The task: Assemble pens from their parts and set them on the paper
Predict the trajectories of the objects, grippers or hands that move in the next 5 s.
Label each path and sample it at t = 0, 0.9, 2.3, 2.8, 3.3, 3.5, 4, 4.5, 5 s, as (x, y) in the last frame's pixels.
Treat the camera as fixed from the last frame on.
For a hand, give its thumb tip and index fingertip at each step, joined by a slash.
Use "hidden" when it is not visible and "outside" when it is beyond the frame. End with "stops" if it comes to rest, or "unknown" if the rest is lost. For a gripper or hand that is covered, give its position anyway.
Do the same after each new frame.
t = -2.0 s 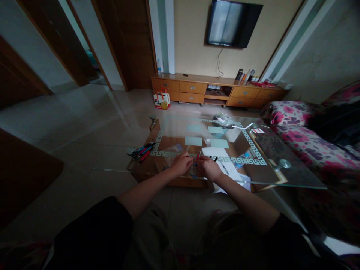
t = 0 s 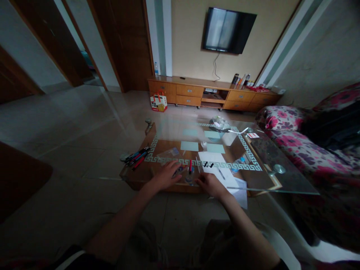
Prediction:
left hand: (181, 176)/(181, 165) (181, 169)/(186, 164) (180, 171)/(185, 167) (181, 172)/(185, 168) (181, 172)/(186, 168) (179, 172)/(185, 167) (176, 169)/(178, 164) (177, 164)/(178, 165) (177, 159)/(177, 161)
right hand: (197, 180)/(200, 183) (191, 173)/(187, 168) (189, 176)/(188, 173) (190, 176)/(188, 171) (192, 175)/(189, 172) (193, 175)/(190, 173) (193, 175)/(191, 173) (193, 173)/(191, 168) (189, 168)/(190, 168)

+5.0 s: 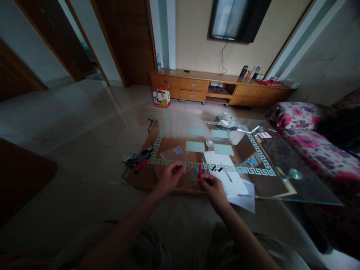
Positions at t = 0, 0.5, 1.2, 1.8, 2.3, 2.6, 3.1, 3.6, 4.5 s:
red pen barrel with black grip: (200, 172) (204, 175) (192, 180) (190, 181) (198, 175) (202, 174) (203, 177) (205, 176) (196, 182)
left hand: (185, 168)/(185, 170) (187, 170)/(185, 170) (186, 169)/(186, 169) (187, 171)/(187, 171) (190, 175)/(190, 167) (194, 182)/(196, 176) (194, 187)/(197, 181) (191, 184)/(195, 175) (197, 188)/(199, 186)
right hand: (199, 180)/(199, 179) (201, 179)/(203, 181) (194, 187)/(192, 183) (192, 189)/(190, 185) (197, 182)/(196, 180) (200, 180)/(201, 181) (204, 178)/(206, 172) (208, 175)/(211, 171) (199, 183)/(200, 174)

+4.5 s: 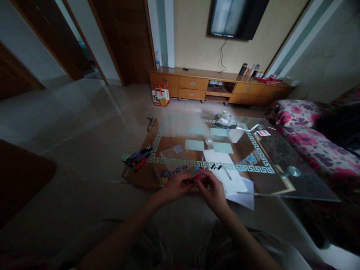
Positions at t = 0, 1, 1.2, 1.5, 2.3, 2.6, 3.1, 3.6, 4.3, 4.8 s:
thin white pen refill: (203, 163) (203, 163) (202, 167) (203, 170) (200, 175) (200, 175) (200, 173) (201, 165) (207, 169) (207, 170)
right hand: (198, 181)/(199, 171) (206, 179)/(205, 181) (207, 178)/(205, 180) (207, 178)/(205, 175) (207, 182)/(207, 184) (207, 182)/(207, 184) (206, 183)/(206, 185) (203, 174)/(204, 169) (215, 169)/(215, 168) (214, 170)/(212, 172)

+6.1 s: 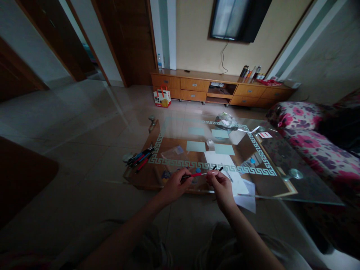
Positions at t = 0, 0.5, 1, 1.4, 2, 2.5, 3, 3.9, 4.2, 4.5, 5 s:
red pen barrel with black grip: (192, 175) (193, 177) (199, 186) (198, 190) (198, 190) (198, 189) (195, 188) (191, 181) (187, 176) stops
thin white pen refill: (205, 173) (206, 174) (208, 174) (203, 175) (203, 175) (203, 176) (198, 176) (191, 167) (184, 162) stops
left hand: (192, 178)/(191, 179) (194, 180)/(193, 181) (199, 190)/(196, 198) (202, 195)/(201, 197) (201, 195)/(199, 198) (200, 197)/(198, 197) (199, 196)/(200, 187) (195, 184)/(193, 167) (191, 176)/(185, 162) stops
right hand: (210, 174)/(209, 176) (210, 173)/(209, 177) (209, 174)/(206, 177) (205, 177)/(203, 177) (204, 178)/(202, 178) (202, 179)/(202, 180) (199, 181)/(198, 181) (206, 178)/(207, 174) (208, 181)/(209, 173) stops

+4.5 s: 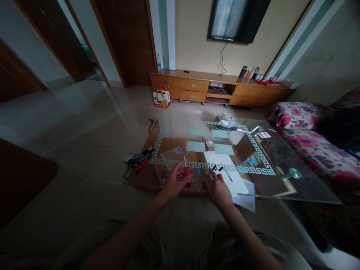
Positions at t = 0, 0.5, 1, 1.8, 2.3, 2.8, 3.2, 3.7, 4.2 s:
red pen barrel with black grip: (187, 175) (188, 176) (187, 176) (188, 176) (187, 176) (187, 176) (189, 176) (194, 191) (194, 193)
thin white pen refill: (185, 161) (185, 161) (185, 161) (185, 161) (186, 161) (186, 162) (187, 162) (199, 177) (200, 180)
left hand: (192, 175)/(186, 161) (192, 176)/(186, 161) (192, 175)/(187, 161) (192, 175)/(187, 161) (193, 175)/(188, 161) (192, 176)/(187, 162) (193, 177)/(188, 163) (200, 194)/(201, 179) (199, 196)/(202, 182)
right hand: (207, 180)/(211, 170) (207, 180)/(210, 172) (209, 181)/(210, 172) (203, 183)/(199, 177) (204, 183)/(200, 176) (204, 182)/(201, 180) (203, 178)/(202, 175) (208, 173)/(209, 171) (208, 173)/(208, 170)

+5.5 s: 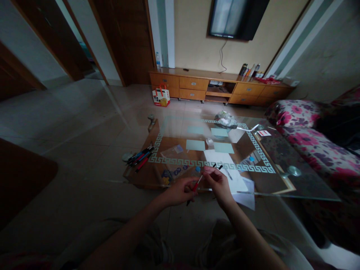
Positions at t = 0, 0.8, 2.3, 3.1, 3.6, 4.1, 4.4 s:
red pen barrel with black grip: (193, 191) (194, 191) (194, 191) (191, 181) (191, 178) stops
thin white pen refill: (200, 178) (199, 179) (198, 180) (194, 167) (191, 163) stops
short black pen top: (214, 165) (214, 165) (214, 165) (214, 165) (207, 171) stops
left hand: (198, 195)/(201, 181) (198, 194)/(200, 182) (199, 194)/(200, 183) (197, 184)/(195, 173) (196, 179)/(194, 170) stops
right hand: (206, 174)/(205, 169) (204, 175)/(204, 170) (202, 175)/(201, 176) (211, 171)/(208, 171) (210, 176)/(211, 165) (208, 178)/(202, 172) (209, 179)/(205, 176)

